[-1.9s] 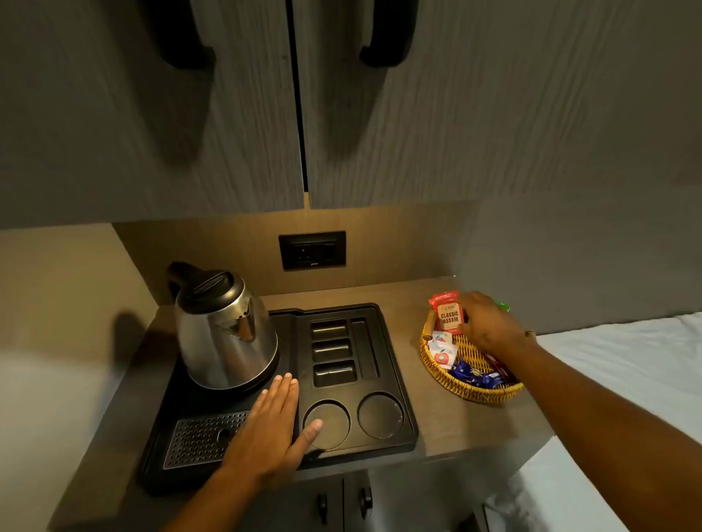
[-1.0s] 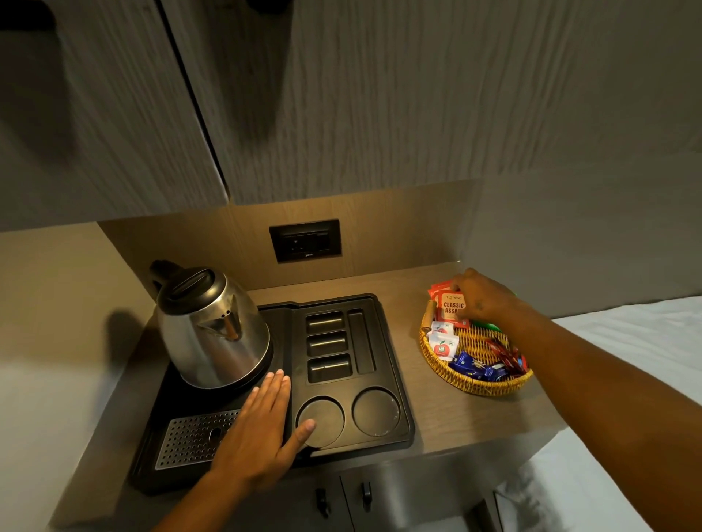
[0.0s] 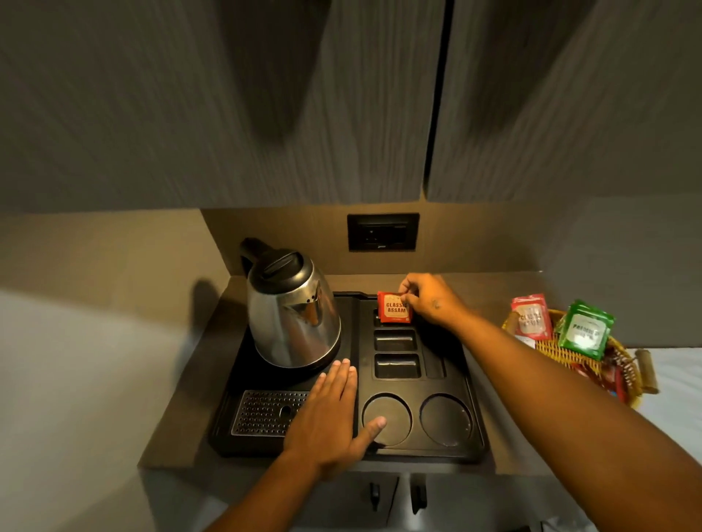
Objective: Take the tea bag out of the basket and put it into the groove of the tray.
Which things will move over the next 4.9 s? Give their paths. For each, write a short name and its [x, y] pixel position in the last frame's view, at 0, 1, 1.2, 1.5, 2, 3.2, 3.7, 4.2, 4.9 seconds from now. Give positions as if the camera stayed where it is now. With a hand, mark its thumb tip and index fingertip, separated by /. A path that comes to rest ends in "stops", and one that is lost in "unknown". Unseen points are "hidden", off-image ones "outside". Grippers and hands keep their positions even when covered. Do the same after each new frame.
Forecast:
green tea bag: [585, 331] [589, 324] [587, 324] [583, 331] [444, 315] [392, 329] stops
white sugar packets: [525, 341] [525, 341] [525, 341] [525, 341] [525, 341] [522, 356] [487, 323] [395, 362] [396, 363]
blue sachets: [555, 392] [555, 392] [555, 392] [555, 392] [555, 392] [555, 392] [555, 392] [555, 392] [503, 357]
right hand: [402, 296]/[401, 297] [579, 351]/[602, 317] [579, 350]/[601, 312] [586, 334]/[595, 325] [447, 307]/[442, 302] [519, 358]/[521, 351] [493, 318]/[489, 317] [403, 358]/[403, 339] [539, 393]/[533, 389]

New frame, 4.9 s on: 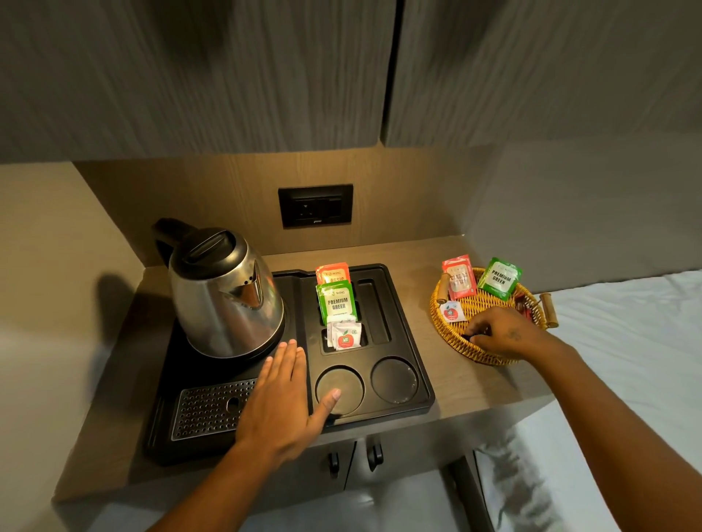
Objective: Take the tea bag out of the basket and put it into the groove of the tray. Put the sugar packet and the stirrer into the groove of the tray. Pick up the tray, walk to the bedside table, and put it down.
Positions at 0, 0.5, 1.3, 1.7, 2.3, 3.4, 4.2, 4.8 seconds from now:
blue sachets: [440, 314] [407, 296] [368, 293] stops
red stick sachets: [523, 309] [523, 309] hidden hidden [372, 307] outside stops
black tray: [296, 354] [296, 354] [296, 354] [296, 354] [296, 354] [298, 355] [458, 417] outside
steel electric kettle: [225, 294] [225, 294] [225, 294] [225, 294] [225, 294] [222, 294] [389, 318] outside
left hand: [336, 388]/[301, 343] [336, 387]/[300, 341] [337, 389]/[300, 341] [337, 387]/[300, 340] [337, 388]/[299, 342] [173, 344]/[172, 354] [299, 367]/[306, 390] outside
right hand: [471, 342]/[465, 339] [406, 295]/[403, 296] [491, 304]/[502, 302] [501, 316]/[508, 310] [364, 299]/[372, 309] [399, 300]/[404, 327] [619, 377]/[601, 398] unknown

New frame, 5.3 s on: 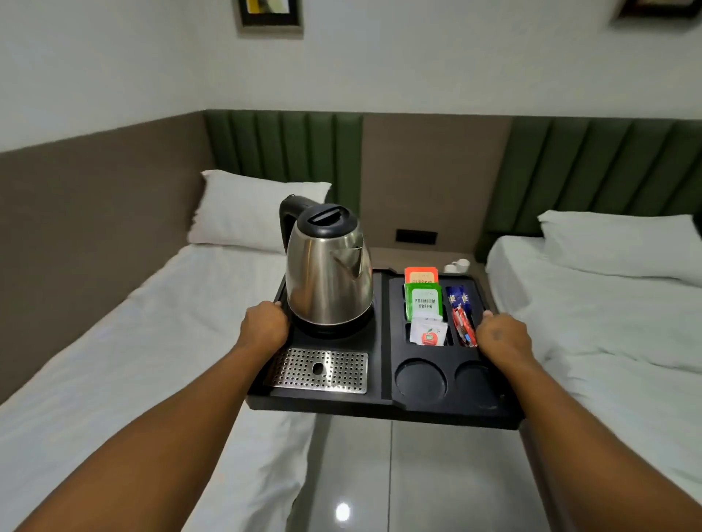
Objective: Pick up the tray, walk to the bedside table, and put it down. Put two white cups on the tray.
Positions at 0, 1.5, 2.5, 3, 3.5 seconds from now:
black tray: [381, 346] [398, 263] [403, 258] stops
steel electric kettle: [328, 267] [382, 244] stops
white cup: [451, 269] [451, 269] [451, 269] [453, 273] [426, 265]
white cup: [463, 265] [463, 265] [463, 265] [458, 265] [449, 260]
left hand: [280, 301]/[278, 316] [365, 259]/[364, 262] [370, 256]/[364, 260] [453, 274]/[454, 264] [426, 266]/[428, 259]
right hand: [489, 307]/[491, 326] [430, 263]/[431, 267] [432, 260]/[436, 263] [454, 267]/[458, 259] [444, 260]/[449, 252]

